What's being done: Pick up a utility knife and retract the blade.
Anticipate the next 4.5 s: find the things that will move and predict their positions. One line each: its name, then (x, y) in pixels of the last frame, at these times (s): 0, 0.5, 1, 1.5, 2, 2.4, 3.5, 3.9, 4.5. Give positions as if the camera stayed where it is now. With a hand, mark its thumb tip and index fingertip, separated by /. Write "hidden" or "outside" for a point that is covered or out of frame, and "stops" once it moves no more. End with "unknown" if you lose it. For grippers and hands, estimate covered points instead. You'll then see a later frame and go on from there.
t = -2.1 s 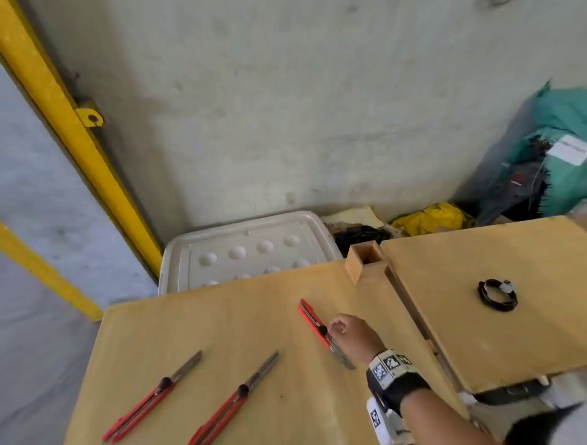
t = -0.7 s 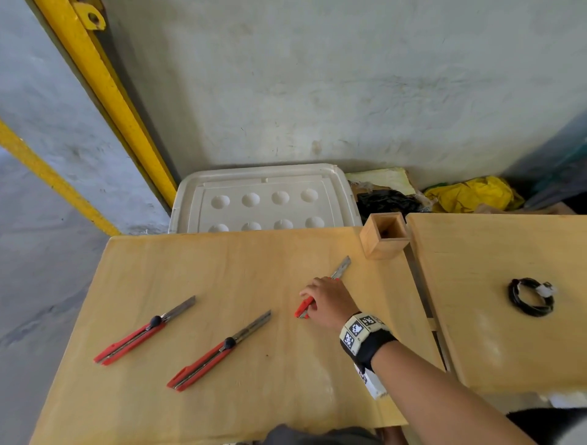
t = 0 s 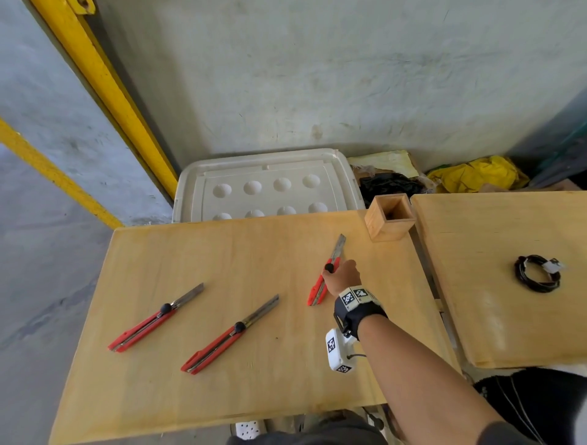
red utility knife: hidden hidden hidden (262, 281) (270, 273) (259, 267) (232, 250) (236, 250) (240, 252)

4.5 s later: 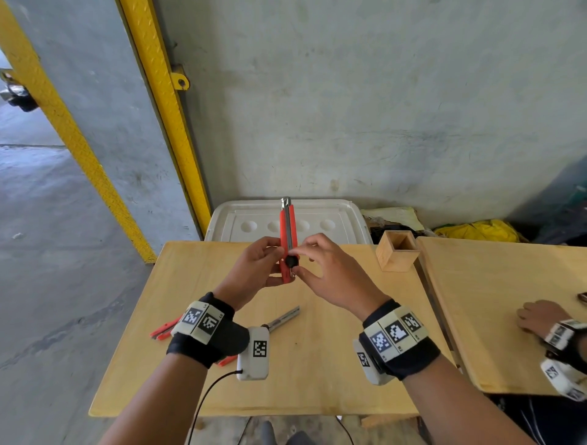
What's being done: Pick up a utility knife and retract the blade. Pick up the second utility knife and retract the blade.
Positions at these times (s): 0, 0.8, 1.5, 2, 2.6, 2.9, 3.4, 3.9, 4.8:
red utility knife: (288, 240) (290, 245) (286, 260) hidden hidden hidden hidden (409, 237) (409, 237)
left hand: (281, 249)/(291, 248) (285, 254)/(291, 253) (276, 269)/(287, 267) unknown
right hand: (293, 270)/(289, 250) (289, 267)/(300, 264) (294, 247)/(290, 247) unknown

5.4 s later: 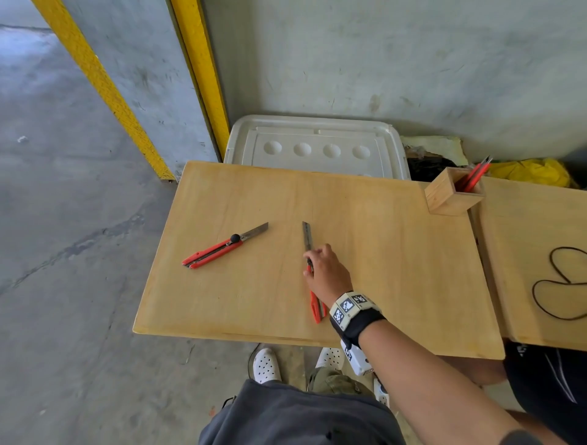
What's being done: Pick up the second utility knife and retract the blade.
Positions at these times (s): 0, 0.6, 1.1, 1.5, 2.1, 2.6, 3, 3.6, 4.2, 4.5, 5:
red utility knife: hidden hidden hidden (355, 161) (383, 144) (378, 142) (380, 140) (375, 149) (363, 158) (356, 162) (352, 166)

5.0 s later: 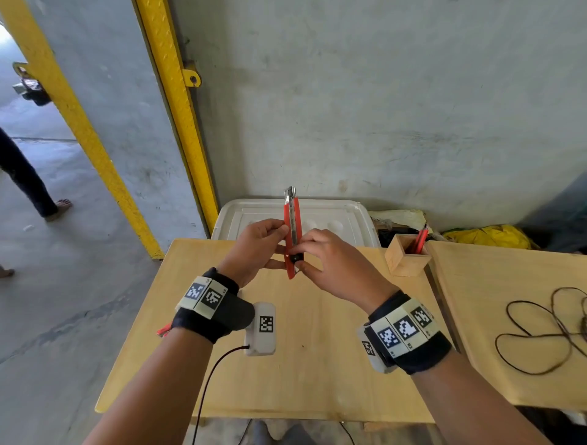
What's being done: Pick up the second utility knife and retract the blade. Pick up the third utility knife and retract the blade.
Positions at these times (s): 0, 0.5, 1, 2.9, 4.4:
right hand: (295, 263)/(287, 250) (288, 263)/(300, 252) (287, 265)/(298, 245) unknown

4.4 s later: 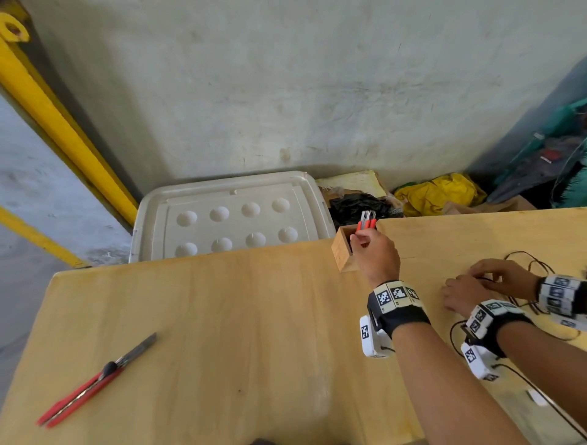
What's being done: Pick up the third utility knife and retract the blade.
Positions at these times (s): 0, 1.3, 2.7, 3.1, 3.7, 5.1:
red utility knife: (97, 380) hidden hidden (176, 332) (176, 326) (133, 321)

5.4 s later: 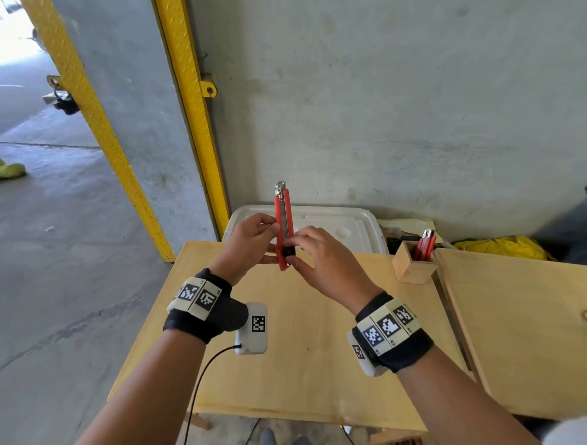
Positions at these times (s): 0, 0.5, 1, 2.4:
red utility knife: (284, 226) (289, 235) (290, 235) (292, 253)
left hand: (279, 225)/(281, 227) (284, 233)/(286, 236) (285, 234)/(288, 236) (284, 253)/(291, 253)
right hand: (287, 260)/(282, 243) (283, 262)/(297, 253) (286, 263)/(300, 254) (300, 238)/(296, 239)

